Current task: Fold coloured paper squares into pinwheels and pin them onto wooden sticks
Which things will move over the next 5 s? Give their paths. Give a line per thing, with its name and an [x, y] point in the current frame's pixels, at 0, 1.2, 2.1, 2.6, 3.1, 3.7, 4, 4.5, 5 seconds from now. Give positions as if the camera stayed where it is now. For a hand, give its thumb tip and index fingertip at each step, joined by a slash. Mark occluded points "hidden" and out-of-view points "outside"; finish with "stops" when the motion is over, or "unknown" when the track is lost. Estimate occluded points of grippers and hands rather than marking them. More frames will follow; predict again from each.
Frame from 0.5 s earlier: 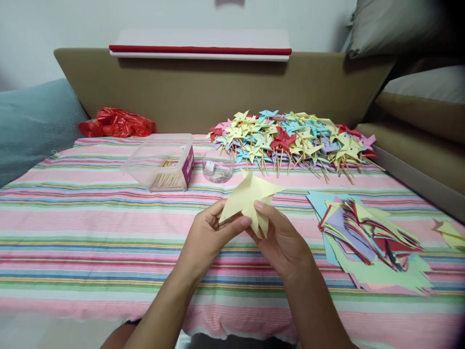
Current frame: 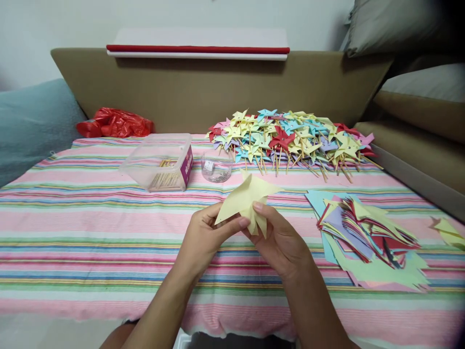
yellow paper pinwheel: [248, 201] [242, 197] [224, 193] [228, 194] [231, 196] [230, 195] [233, 198] [244, 218] [245, 220]
left hand: [249, 222]/[247, 216] [241, 205]/[242, 205] [227, 198]/[228, 195] [233, 202]/[232, 193] [235, 205]/[234, 198] [233, 202]/[231, 208] [236, 204]/[229, 216] [242, 222]/[237, 227] [241, 224]/[235, 234]
right hand: [254, 202]/[252, 203] [245, 199]/[243, 196] [237, 207]/[237, 205] [236, 205]/[237, 210] [237, 204]/[237, 210] [241, 203]/[268, 187] [250, 206]/[240, 208] [244, 222]/[237, 215] [243, 220]/[237, 213]

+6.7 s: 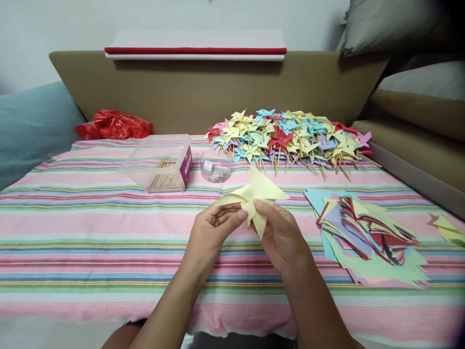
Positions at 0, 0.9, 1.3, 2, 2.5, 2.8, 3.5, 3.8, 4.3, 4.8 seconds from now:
yellow paper pinwheel: [254, 197] [227, 195] [224, 194] [235, 195] [233, 198] [245, 217] [254, 197] [245, 199] [222, 199] [229, 198]
left hand: [247, 211]/[244, 202] [224, 196]/[227, 196] [224, 197]/[224, 198] [235, 202]/[236, 199] [233, 202]/[232, 209] [244, 222]/[238, 231] [251, 214]/[245, 202] [243, 203]/[241, 207] [220, 195]/[221, 199] [232, 200]/[231, 208]
right hand: [254, 201]/[254, 206] [253, 200]/[259, 182] [235, 218]/[233, 216] [240, 203]/[241, 209] [273, 187]/[276, 192] [251, 219]/[242, 212] [254, 198]/[249, 196] [244, 204]/[239, 198] [239, 220]/[249, 186] [244, 207]/[242, 209]

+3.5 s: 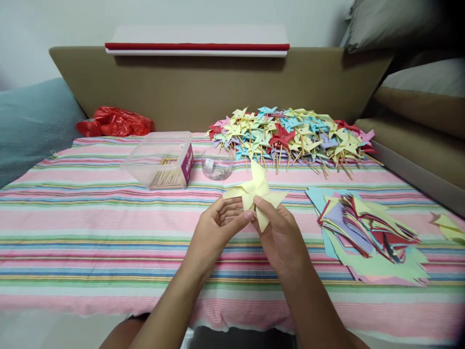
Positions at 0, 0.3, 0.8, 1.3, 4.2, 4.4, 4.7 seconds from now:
yellow paper pinwheel: [256, 194] [247, 196] [224, 195] [231, 194] [220, 184] [206, 173] [222, 174]
left hand: [253, 211]/[247, 199] [245, 200]/[242, 204] [222, 191]/[223, 196] [234, 197]/[232, 205] [206, 178]/[223, 192] [204, 172]/[211, 176] [221, 173]/[223, 176]
right hand: [256, 195]/[251, 193] [246, 200]/[240, 195] [241, 217]/[251, 183] [246, 203]/[244, 205] [237, 160]/[242, 164] unknown

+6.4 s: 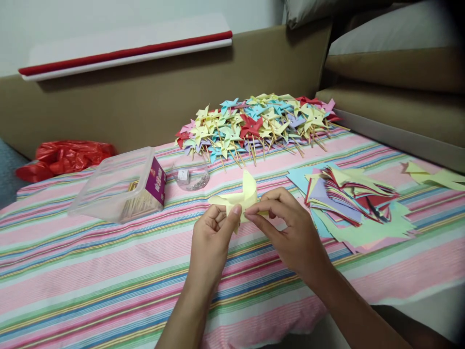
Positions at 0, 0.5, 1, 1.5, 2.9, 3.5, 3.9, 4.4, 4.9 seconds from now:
yellow paper pinwheel: [240, 201] [242, 200] [245, 202] [247, 201] [253, 204] [254, 205] [255, 206] [252, 226] [247, 213]
left hand: [241, 206]/[239, 219] [244, 208]/[241, 217] [249, 210]/[244, 216] [250, 209]/[245, 217] [250, 213]/[245, 217] [250, 214]/[247, 217] [247, 214]/[248, 211] [238, 224]/[252, 217] [240, 216]/[246, 211]
right hand: [252, 212]/[246, 214] [252, 211]/[247, 212] [252, 212]/[251, 212] [254, 209]/[253, 210] [253, 209]/[248, 207] [254, 209]/[249, 207] [255, 209]/[252, 209] [266, 216]/[257, 217] [255, 211]/[252, 211]

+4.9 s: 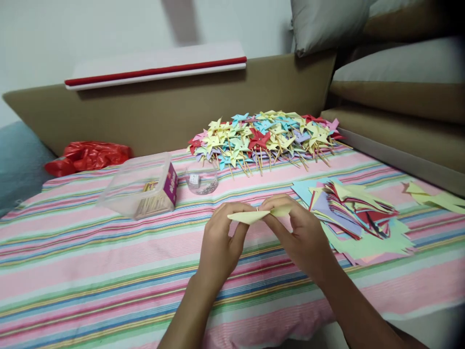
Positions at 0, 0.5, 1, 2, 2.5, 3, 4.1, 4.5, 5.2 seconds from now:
yellow paper pinwheel: [256, 215] [237, 198] [230, 192] [252, 176] [245, 175] [251, 175] [230, 214] [228, 219] [239, 195]
wooden stick: hidden hidden hidden hidden hidden [137, 136] [220, 193] [224, 202] [222, 207]
left hand: [250, 218]/[256, 214] [214, 215]/[214, 191] [219, 199]/[222, 193] unknown
right hand: [263, 214]/[260, 214] [237, 199]/[234, 185] [230, 195]/[229, 187] [252, 173]/[248, 172] [248, 171]/[241, 171] [252, 173]/[247, 173] [238, 212]/[226, 213] [233, 215]/[223, 215] [235, 195]/[231, 199]

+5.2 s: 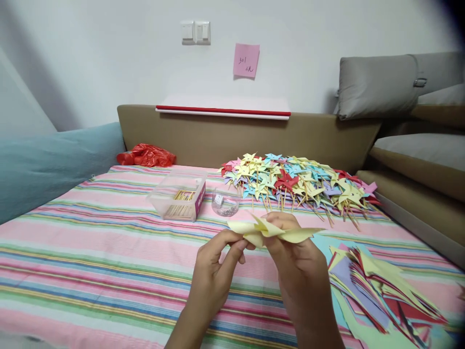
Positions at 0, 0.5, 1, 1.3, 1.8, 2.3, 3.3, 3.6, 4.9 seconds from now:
yellow paper pinwheel: [267, 231] [267, 223] [268, 220] [268, 220] [218, 206] [223, 208] hidden hidden hidden
wooden stick: [249, 235] [247, 237] [253, 238] [253, 239] [224, 241] [229, 244] hidden hidden hidden
left hand: [242, 242]/[249, 248] [245, 243]/[252, 244] [250, 246]/[258, 243] [252, 246]/[259, 245] [225, 226]/[226, 224] [229, 229]/[232, 228] [272, 280]/[277, 284] [288, 293]/[295, 304] [291, 322]/[294, 333]
right hand: [266, 230]/[263, 232] [265, 224]/[264, 218] [271, 223]/[266, 214] [267, 223]/[265, 215] [221, 251]/[219, 261] [227, 252]/[229, 268] [306, 155]/[312, 154] [356, 203]/[361, 204] unknown

